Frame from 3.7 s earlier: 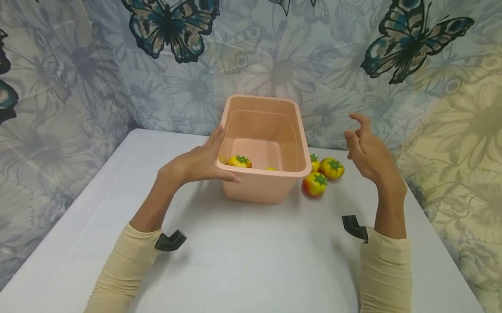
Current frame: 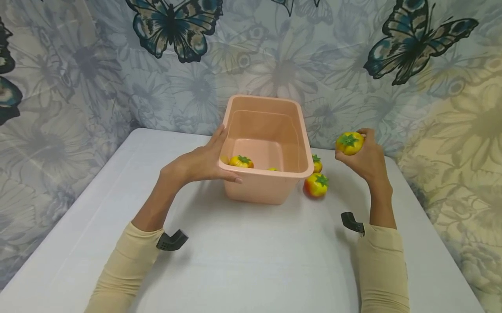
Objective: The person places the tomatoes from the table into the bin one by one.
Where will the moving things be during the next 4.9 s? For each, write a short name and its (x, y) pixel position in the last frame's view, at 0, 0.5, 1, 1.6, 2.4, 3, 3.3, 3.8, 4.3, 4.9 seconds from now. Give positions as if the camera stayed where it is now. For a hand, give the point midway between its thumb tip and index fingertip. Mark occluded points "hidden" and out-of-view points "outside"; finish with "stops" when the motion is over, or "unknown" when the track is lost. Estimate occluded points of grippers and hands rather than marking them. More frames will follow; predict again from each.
yellow-red tomato: (350, 143) (354, 136) (349, 126) (265, 163) stops
yellow-red tomato: (316, 185) (316, 185) (316, 185) (316, 185) (316, 185) (316, 185) (316, 185) (316, 185) (322, 188) (329, 174)
right hand: (356, 142) (358, 134) (355, 123) (317, 128) (322, 126) (333, 136) (331, 151) (330, 187) (328, 192) (334, 178)

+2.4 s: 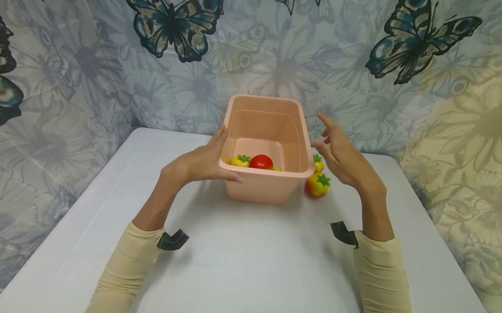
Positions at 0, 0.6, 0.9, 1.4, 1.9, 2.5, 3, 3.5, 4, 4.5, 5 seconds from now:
yellow-red tomato: (318, 185) (318, 185) (318, 185) (317, 185) (322, 188) (330, 174) (339, 141) (331, 137) (303, 136) (247, 144) (247, 144)
right hand: (323, 126) (335, 136) (333, 151) (331, 187) (329, 193) (335, 178) (345, 140) (340, 127) (314, 132) (319, 131) (328, 126)

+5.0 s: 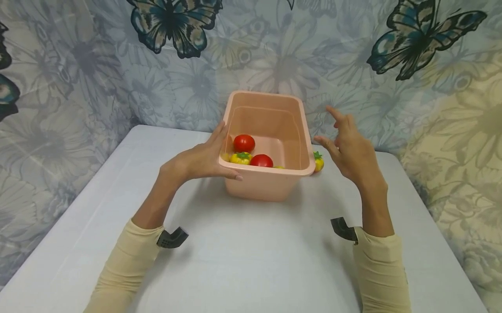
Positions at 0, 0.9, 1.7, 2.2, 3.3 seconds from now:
yellow-red tomato: (318, 162) (318, 162) (318, 161) (341, 136) (289, 136)
right hand: (329, 123) (329, 142) (325, 162) (348, 134) (312, 129)

